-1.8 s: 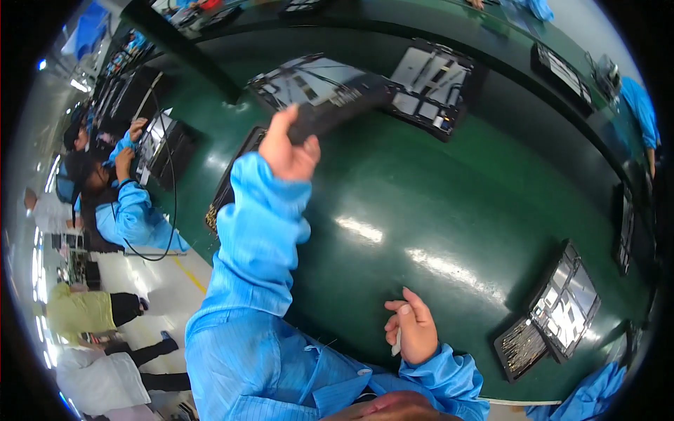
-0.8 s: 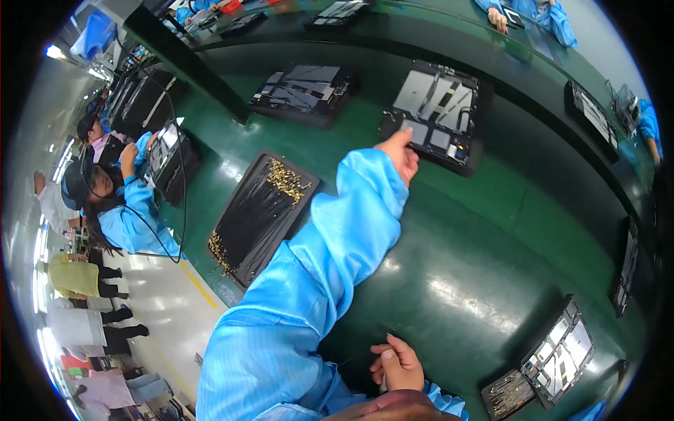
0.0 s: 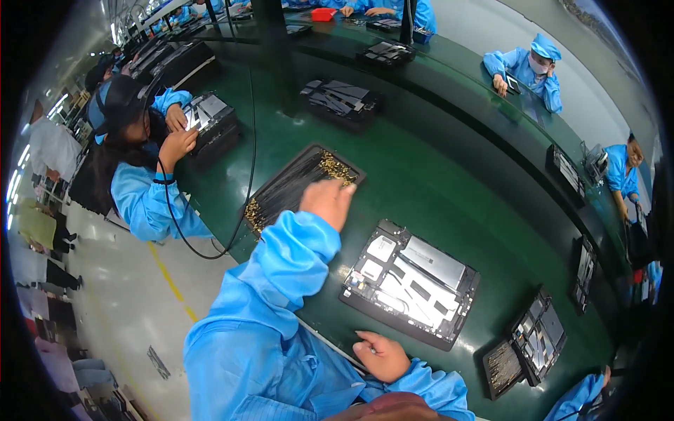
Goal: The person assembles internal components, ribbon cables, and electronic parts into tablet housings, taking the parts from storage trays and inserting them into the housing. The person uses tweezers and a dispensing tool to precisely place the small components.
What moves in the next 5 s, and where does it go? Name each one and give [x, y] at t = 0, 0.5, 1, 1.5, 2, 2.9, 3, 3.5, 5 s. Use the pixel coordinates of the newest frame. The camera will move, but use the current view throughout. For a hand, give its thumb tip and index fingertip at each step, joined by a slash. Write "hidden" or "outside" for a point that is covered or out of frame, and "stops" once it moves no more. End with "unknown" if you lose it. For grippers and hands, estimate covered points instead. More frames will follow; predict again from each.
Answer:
white-wrapped pointed tool: hidden hidden [397, 358] [389, 371] [410, 311] [403, 305] [402, 304] [398, 301] hidden
thin black cable with gold ends: hidden hidden [362, 298] [372, 336] [309, 279] [313, 279] [314, 280] [346, 281] hidden
left hand: [351, 192]/[342, 185] [320, 194]/[313, 194] [343, 293]/[349, 289] [359, 331]/[371, 325] [365, 303]/[373, 297] [364, 303]/[370, 297] [362, 304]/[367, 297] [333, 269]/[331, 276] [333, 292]/[336, 303]
right hand: [356, 348]/[359, 334] [365, 336]/[362, 327] [401, 314]/[390, 308] [388, 335]/[375, 338] [432, 301]/[432, 289] [384, 295]/[383, 295] [379, 297]/[381, 292] [422, 275]/[412, 272] [447, 292]/[444, 290]

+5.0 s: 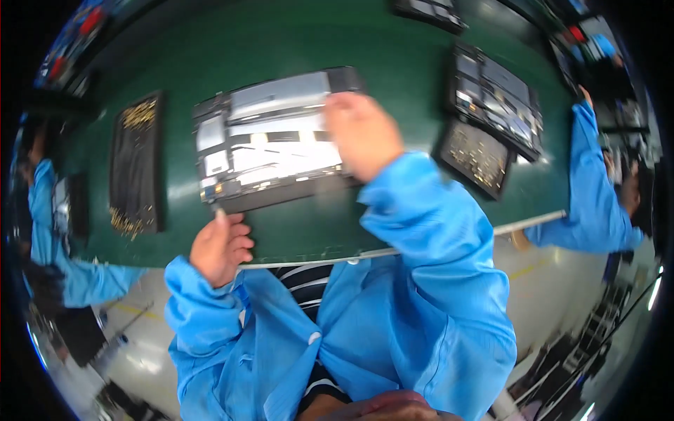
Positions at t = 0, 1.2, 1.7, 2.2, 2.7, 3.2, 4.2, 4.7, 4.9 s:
open tablet housing on black foam pad: [279, 140] [288, 134] [288, 134] [288, 134] [288, 134] [288, 134] [308, 142] [312, 142] [316, 143]
white-wrapped pointed tool: hidden hidden hidden [368, 180] [346, 163] [340, 160] [414, 181] [410, 190] [409, 194]
thin grey cable with gold ends: hidden hidden [350, 270] [335, 171] [324, 172] [324, 168] hidden hidden hidden
left hand: [223, 211]/[243, 216] [238, 213]/[247, 211] [340, 278]/[344, 259] [311, 182]/[312, 172] [308, 184]/[310, 173] [308, 182]/[309, 172] [218, 177]/[226, 169] [217, 174]/[223, 165] [215, 171]/[221, 163]
right hand: [332, 112]/[335, 113] [509, 187]/[506, 189] [353, 274]/[357, 274] [381, 128]/[367, 130] [361, 140]/[357, 129] [349, 140]/[346, 133] [391, 129]/[383, 151] [389, 142]/[384, 159] [391, 144]/[381, 157]

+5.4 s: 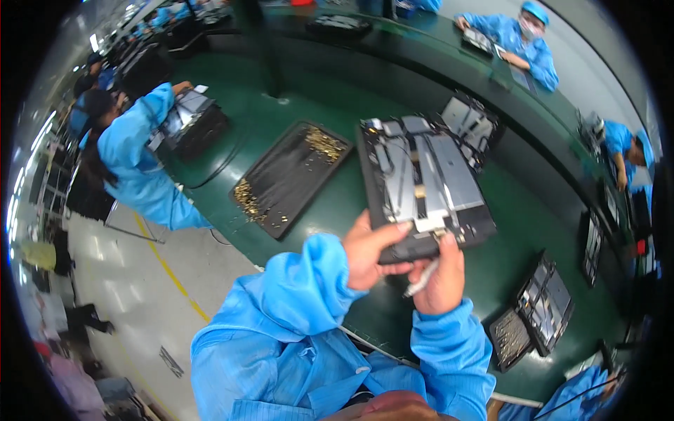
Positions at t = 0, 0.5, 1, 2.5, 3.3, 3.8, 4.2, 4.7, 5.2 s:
open tablet housing on black foam pad: [423, 184] [353, 98] [311, 66] stops
open tablet housing on black foam pad: [469, 126] [469, 126] [477, 130] [420, 258] stops
white-wrapped pointed tool: [422, 278] hidden hidden hidden hidden hidden hidden hidden [397, 333]
left hand: [402, 225]/[405, 217] [359, 100]/[363, 101] [417, 111]/[410, 124] outside [312, 71]/[307, 55] [303, 150]/[289, 137] [290, 168]/[280, 162] [293, 167]/[287, 166] [304, 178]/[300, 179]
right hand: [449, 235]/[432, 237] [405, 308]/[408, 298] [396, 300]/[398, 290] [375, 298]/[378, 288] [370, 301]/[372, 291] [384, 315]/[387, 305] [382, 313]/[382, 304] [389, 309]/[387, 303] [402, 302]/[399, 296]

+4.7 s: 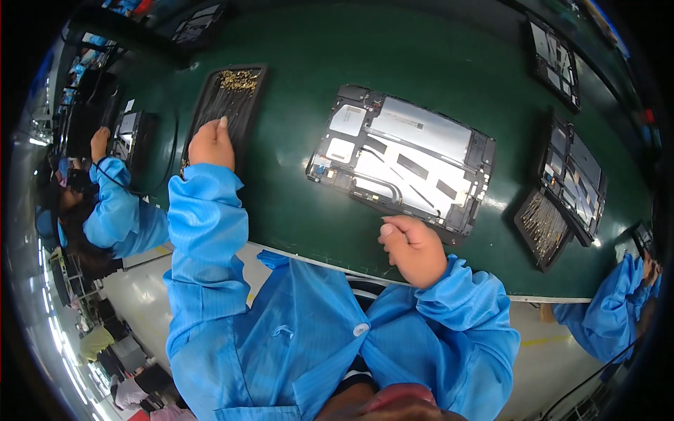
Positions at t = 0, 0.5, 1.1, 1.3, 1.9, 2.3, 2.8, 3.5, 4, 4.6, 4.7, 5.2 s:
white-wrapped pointed tool: hidden [407, 256] [414, 254] [419, 262] [401, 282] [409, 224] [388, 192] [385, 194] [394, 190] stops
thin black cable with gold ends: hidden hidden [363, 204] [364, 206] [369, 242] [355, 194] [276, 183] [275, 178] [280, 175] [277, 177] stops
left hand: [221, 122]/[219, 124] [236, 126]/[235, 129] [327, 214]/[326, 205] [330, 219]/[331, 209] [356, 243]/[362, 233] [343, 200]/[348, 189] [349, 200]/[352, 191] [348, 202]/[353, 192] [351, 202]/[358, 195] [355, 201]/[361, 194] [350, 200]/[355, 195] [348, 199]/[353, 190]
right hand: [384, 232]/[382, 223] [399, 218]/[396, 210] [396, 212]/[393, 199] [402, 224]/[395, 217] [381, 236]/[373, 243] [421, 183]/[413, 167] [412, 173]/[412, 156] [408, 178]/[408, 161] [416, 176]/[417, 159] [414, 175]/[415, 161] [407, 173]/[407, 160] [412, 177]/[411, 162]

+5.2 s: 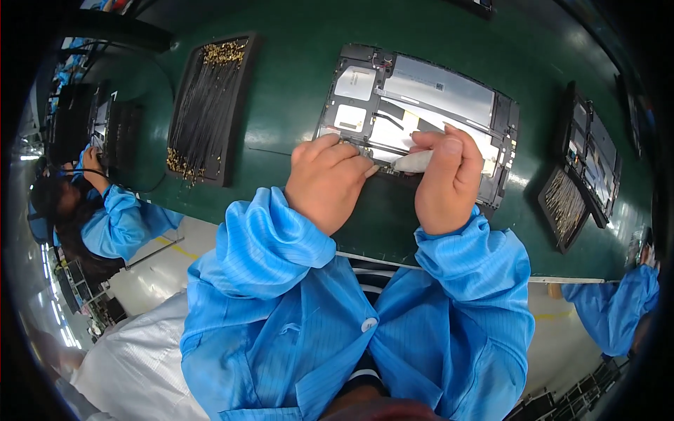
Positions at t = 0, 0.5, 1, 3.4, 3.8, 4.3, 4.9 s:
white-wrapped pointed tool: [413, 162] [419, 121] [423, 83] hidden hidden hidden hidden
left hand: [362, 174]/[367, 163] [360, 173]/[367, 160] [319, 160]/[309, 142] [351, 171]/[356, 169] [370, 161]/[375, 176] [362, 158]/[372, 168] [360, 159]/[370, 173]
right hand: [438, 146]/[434, 130] [400, 152]/[402, 140] [430, 22]/[424, 28] [407, 146]/[400, 124] [384, 123]/[391, 115] [562, 208]/[563, 205] [556, 232]/[561, 229]

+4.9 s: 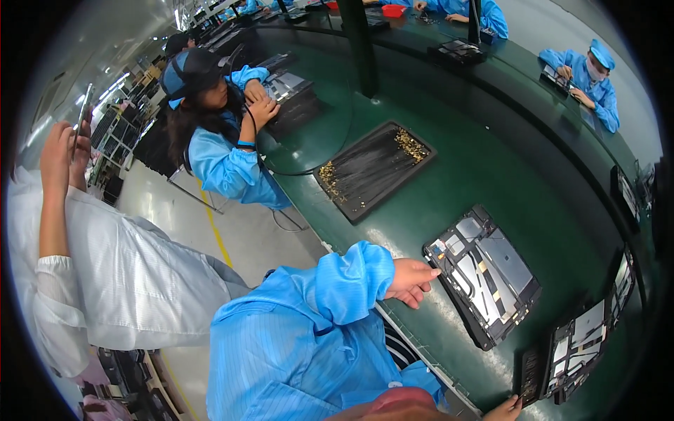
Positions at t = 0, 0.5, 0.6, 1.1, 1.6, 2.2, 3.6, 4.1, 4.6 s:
open tablet housing on black foam pad: [482, 276] [482, 276] [482, 276] [482, 276] [482, 276] [482, 276] [482, 276] [516, 204] [517, 132]
open tablet housing on black foam pad: [623, 282] [623, 282] [623, 282] [623, 282] [623, 282] [623, 282] [623, 282] [623, 282] [593, 228]
white-wrapped pointed tool: hidden hidden hidden [474, 420] [464, 363] [497, 328] [483, 375] [521, 276] [574, 274]
thin grey cable with gold ends: hidden hidden hidden [469, 412] [468, 324] [473, 314] hidden hidden hidden
left hand: [437, 270]/[433, 283] [422, 263]/[423, 270] [426, 267]/[426, 272] [428, 319]/[441, 299] [448, 324]/[462, 319] [459, 308]/[473, 305] [434, 228]/[424, 216] [447, 210]/[440, 208] [454, 230]/[450, 231]
right hand: [519, 392]/[523, 394] [515, 395]/[516, 398] [515, 398]/[514, 401] [501, 404]/[494, 400] [486, 333]/[475, 330] [514, 329]/[523, 321] [510, 342]/[503, 342] [544, 236]/[528, 249] [590, 266]/[579, 262]

